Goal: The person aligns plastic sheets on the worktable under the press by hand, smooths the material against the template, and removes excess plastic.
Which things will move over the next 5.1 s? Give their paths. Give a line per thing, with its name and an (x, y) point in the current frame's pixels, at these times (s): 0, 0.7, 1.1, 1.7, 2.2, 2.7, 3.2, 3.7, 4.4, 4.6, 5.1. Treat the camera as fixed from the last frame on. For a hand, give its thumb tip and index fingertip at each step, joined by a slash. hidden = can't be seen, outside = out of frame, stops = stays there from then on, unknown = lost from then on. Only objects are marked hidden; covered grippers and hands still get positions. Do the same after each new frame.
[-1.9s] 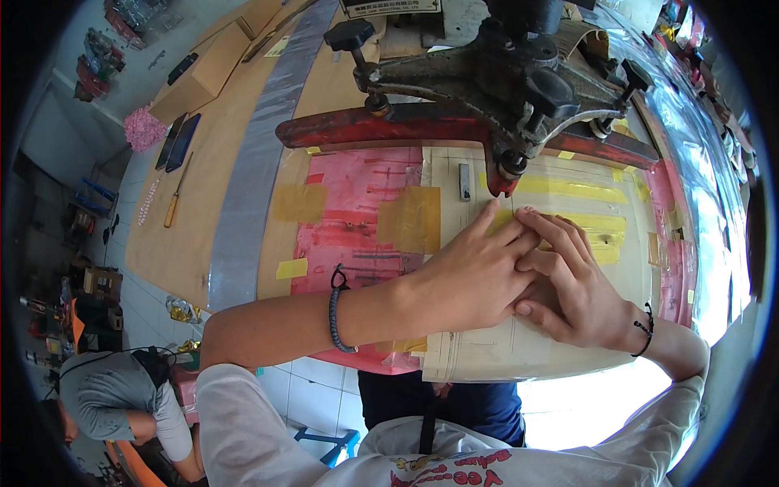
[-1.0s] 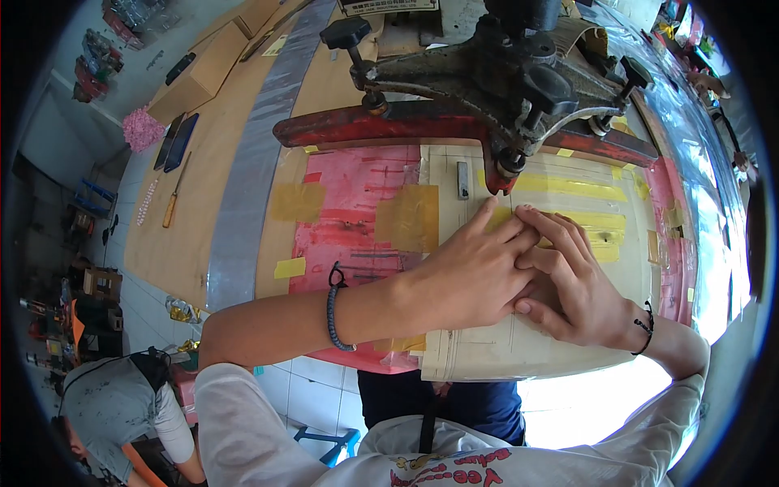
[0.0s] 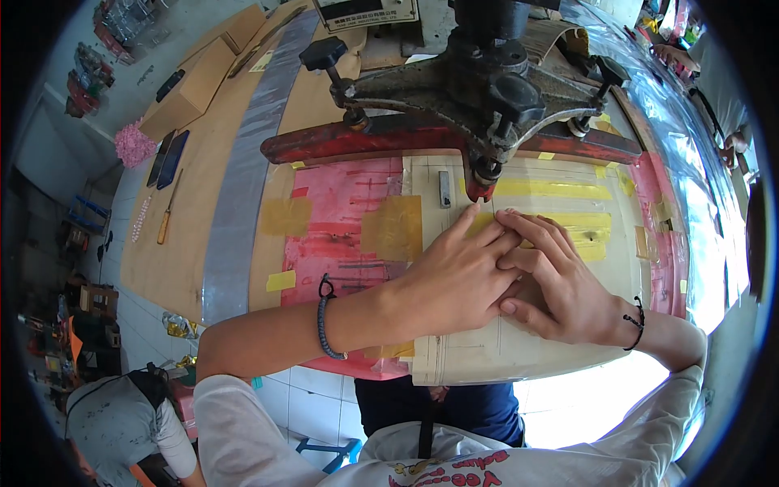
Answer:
left hand: (497, 300)/(517, 264) (512, 287)/(531, 250) (512, 288)/(537, 249) (513, 287)/(538, 249) (513, 288)/(539, 248) (514, 289)/(540, 248) (513, 289)/(539, 248) (514, 287)/(539, 246) (513, 278)/(538, 245) stops
right hand: (503, 305)/(506, 259) (540, 216)/(533, 198) (532, 207)/(526, 169) (530, 205)/(527, 174) (532, 205)/(530, 174) (532, 209)/(528, 174) (533, 208)/(527, 176) (536, 206)/(526, 171) stops

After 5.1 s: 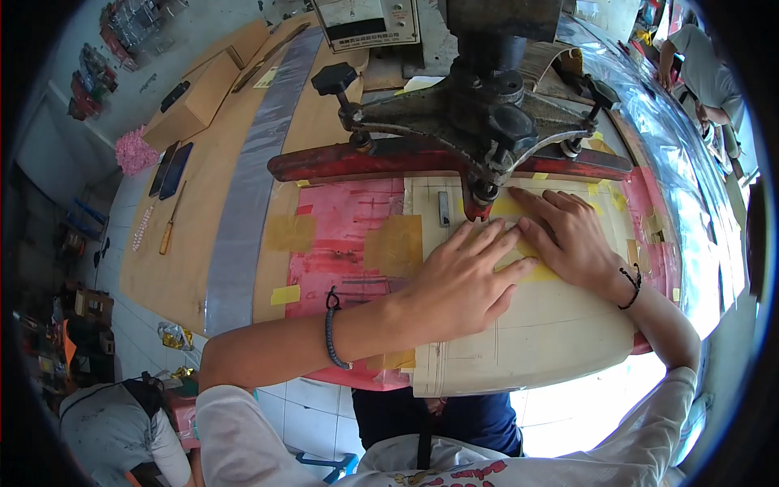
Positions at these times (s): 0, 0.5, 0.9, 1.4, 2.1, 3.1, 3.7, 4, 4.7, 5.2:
left hand: (506, 289)/(530, 259) (512, 303)/(526, 260) (512, 317)/(530, 256) (515, 313)/(523, 249) stops
right hand: (526, 224)/(518, 191) (527, 224)/(522, 191) (525, 219)/(518, 184) (528, 234)/(518, 217) stops

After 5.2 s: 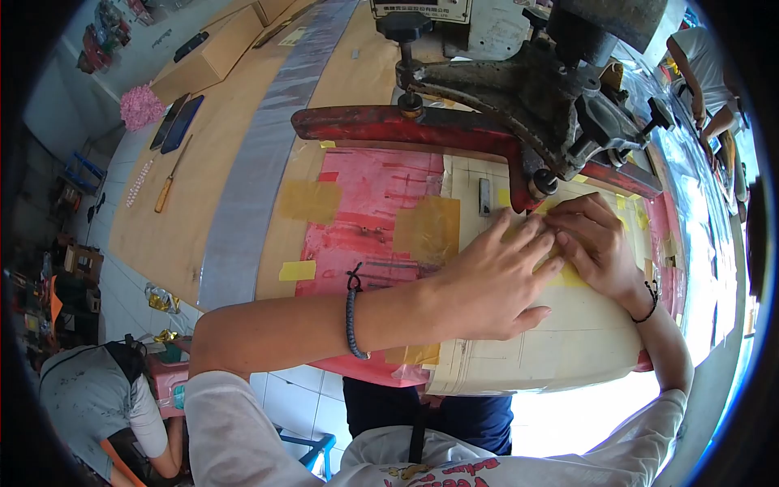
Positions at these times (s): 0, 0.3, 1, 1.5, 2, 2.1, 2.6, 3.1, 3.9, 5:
left hand: (542, 310)/(554, 252) (542, 303)/(554, 248) (545, 299)/(546, 272) (533, 329)/(527, 320) (530, 333)/(527, 323) (530, 332)/(528, 322) (536, 329)/(535, 318) (541, 322)/(528, 313) (541, 327)/(536, 316) (543, 379)/(554, 366)
right hand: (563, 238)/(555, 218) (562, 235)/(556, 216) (564, 235)/(557, 216) (554, 256)/(543, 230) (555, 259)/(544, 235) (553, 255)/(544, 233) (557, 258)/(551, 243) (557, 257)/(553, 245) (556, 256)/(555, 248) (561, 259)/(583, 265)

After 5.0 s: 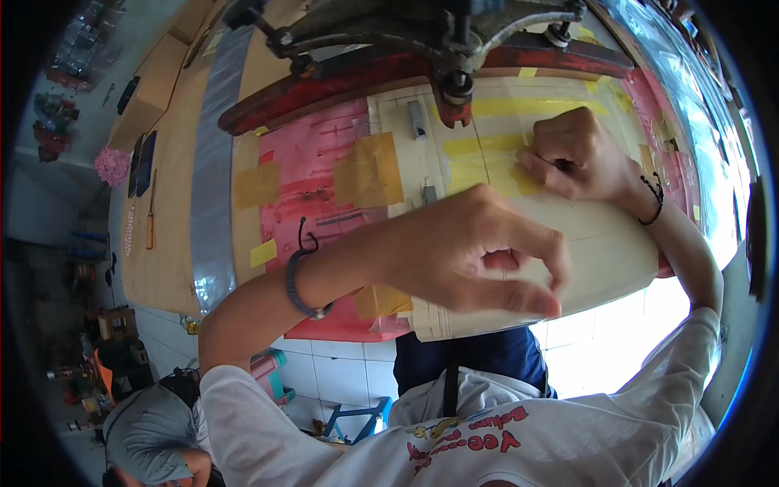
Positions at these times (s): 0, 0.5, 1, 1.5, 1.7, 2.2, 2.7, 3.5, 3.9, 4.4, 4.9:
left hand: (526, 312)/(536, 294) (497, 387)/(535, 424) (504, 386)/(533, 397) (513, 392)/(545, 397) (508, 388)/(541, 390) (503, 371)/(539, 367) (498, 369)/(536, 360) (494, 364)/(535, 353) (501, 271)/(519, 277) (492, 262)/(513, 253) (494, 254)/(514, 244)
right hand: (527, 163)/(559, 165) (524, 168)/(557, 168) (520, 167)/(555, 169) (516, 166)/(553, 171) (520, 165)/(557, 170) (518, 166)/(557, 170) (519, 165)/(559, 166) (519, 166)/(559, 168) (526, 182)/(553, 178) (529, 208)/(546, 194) (538, 219)/(554, 215)

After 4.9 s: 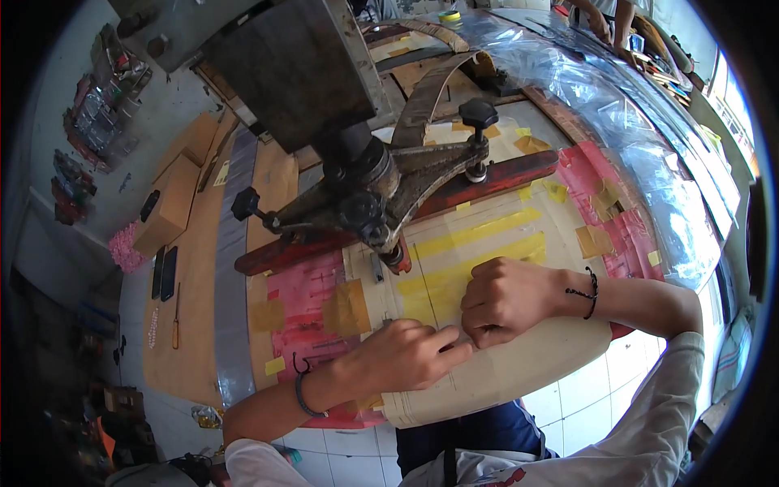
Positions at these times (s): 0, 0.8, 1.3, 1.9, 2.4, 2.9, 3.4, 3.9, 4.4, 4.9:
left hand: (442, 359)/(456, 350) (442, 359)/(455, 349) (443, 359)/(455, 349) (442, 360)/(456, 348) (443, 362)/(459, 347) (443, 359)/(455, 347) (446, 344)/(452, 333) (458, 355)/(457, 340) outside/(426, 475) (417, 406)/(454, 383)
right hand: (474, 328)/(489, 321) (476, 333)/(492, 328) (474, 332)/(489, 327) (473, 334)/(490, 325) (474, 334)/(486, 326) (458, 321)/(425, 301) (473, 301)/(480, 292) (461, 324)/(446, 311) (463, 344)/(468, 330) (471, 336)/(483, 321)

